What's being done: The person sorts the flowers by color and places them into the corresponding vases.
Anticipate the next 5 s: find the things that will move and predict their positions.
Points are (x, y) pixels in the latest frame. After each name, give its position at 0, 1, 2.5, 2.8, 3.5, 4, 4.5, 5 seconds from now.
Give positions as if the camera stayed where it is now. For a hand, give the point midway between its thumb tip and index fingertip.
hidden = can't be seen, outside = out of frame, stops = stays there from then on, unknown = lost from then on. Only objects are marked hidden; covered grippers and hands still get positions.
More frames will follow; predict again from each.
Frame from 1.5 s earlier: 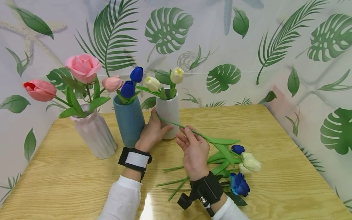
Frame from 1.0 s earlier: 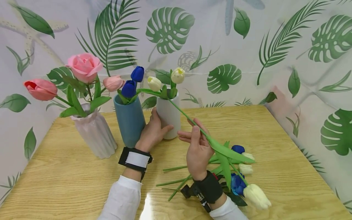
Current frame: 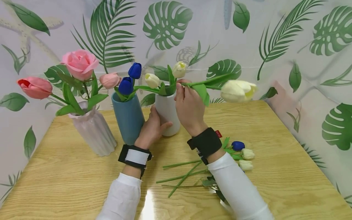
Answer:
white tulip: (212, 86) (149, 68) stops
white tulip: (231, 156) (231, 156) (231, 156) (231, 156) (222, 158) (219, 151) (216, 143) (218, 140)
right hand: (182, 86) (174, 96) (175, 143) (181, 155) (184, 165) (182, 148) (183, 129) (193, 120)

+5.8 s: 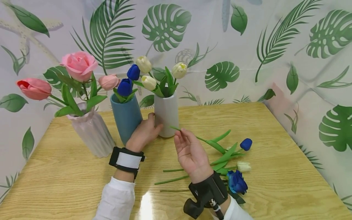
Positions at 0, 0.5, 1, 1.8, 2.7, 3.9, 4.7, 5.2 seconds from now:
white tulip: (212, 144) (208, 143) (201, 136) (202, 138) (214, 147) (143, 84) stops
left hand: (165, 118) (165, 119) (161, 128) (166, 121) (168, 114) stops
right hand: (188, 127) (191, 127) (190, 127) (187, 126) (188, 111) (172, 91) (183, 120) (199, 126)

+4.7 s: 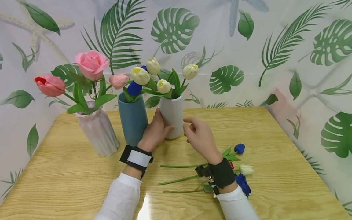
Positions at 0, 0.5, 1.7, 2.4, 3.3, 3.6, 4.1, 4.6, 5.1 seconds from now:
blue tulip: (203, 165) (203, 165) (219, 160) (211, 148) (193, 146) (191, 145) (195, 145) (206, 153) (198, 153)
left hand: (174, 116) (174, 116) (168, 123) (152, 134) (138, 127) (136, 118) stops
right hand: (188, 121) (203, 128) (197, 161) (187, 145) (180, 141) (182, 140) (183, 137) (183, 132) (176, 124)

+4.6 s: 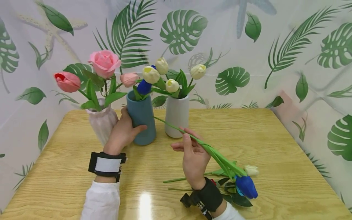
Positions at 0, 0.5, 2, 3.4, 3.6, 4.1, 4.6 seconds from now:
blue tulip: (212, 152) (205, 152) (155, 86) (147, 90) (149, 88) stops
right hand: (190, 130) (183, 123) (152, 97) (159, 101) (159, 106) (167, 130) (185, 154)

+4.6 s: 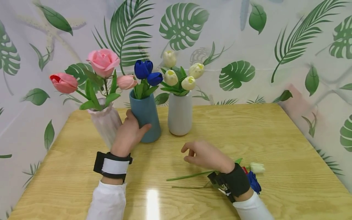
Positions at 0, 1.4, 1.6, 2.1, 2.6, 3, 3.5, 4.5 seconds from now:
white tulip: (209, 172) (212, 137) (207, 132) (202, 138) (204, 138) (219, 134) (241, 153) (212, 88)
left hand: (148, 116) (147, 120) (148, 121) (165, 139) (179, 113) stops
right hand: (188, 152) (188, 135) (192, 131) (196, 134) (197, 134) (202, 127) (208, 126) (195, 92)

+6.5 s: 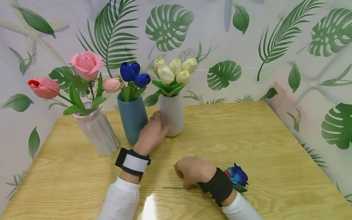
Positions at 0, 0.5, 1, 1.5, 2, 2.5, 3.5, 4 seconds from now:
blue rose: (227, 177) (223, 178) (218, 175) (218, 163) (176, 168) (205, 171) (181, 107) hidden
left hand: (171, 118) (165, 123) (160, 125) (153, 127) (149, 129) (137, 126) (142, 117) (143, 118)
right hand: (190, 175) (188, 178) (178, 167) (175, 150) (183, 138) (182, 129) (154, 104) unknown

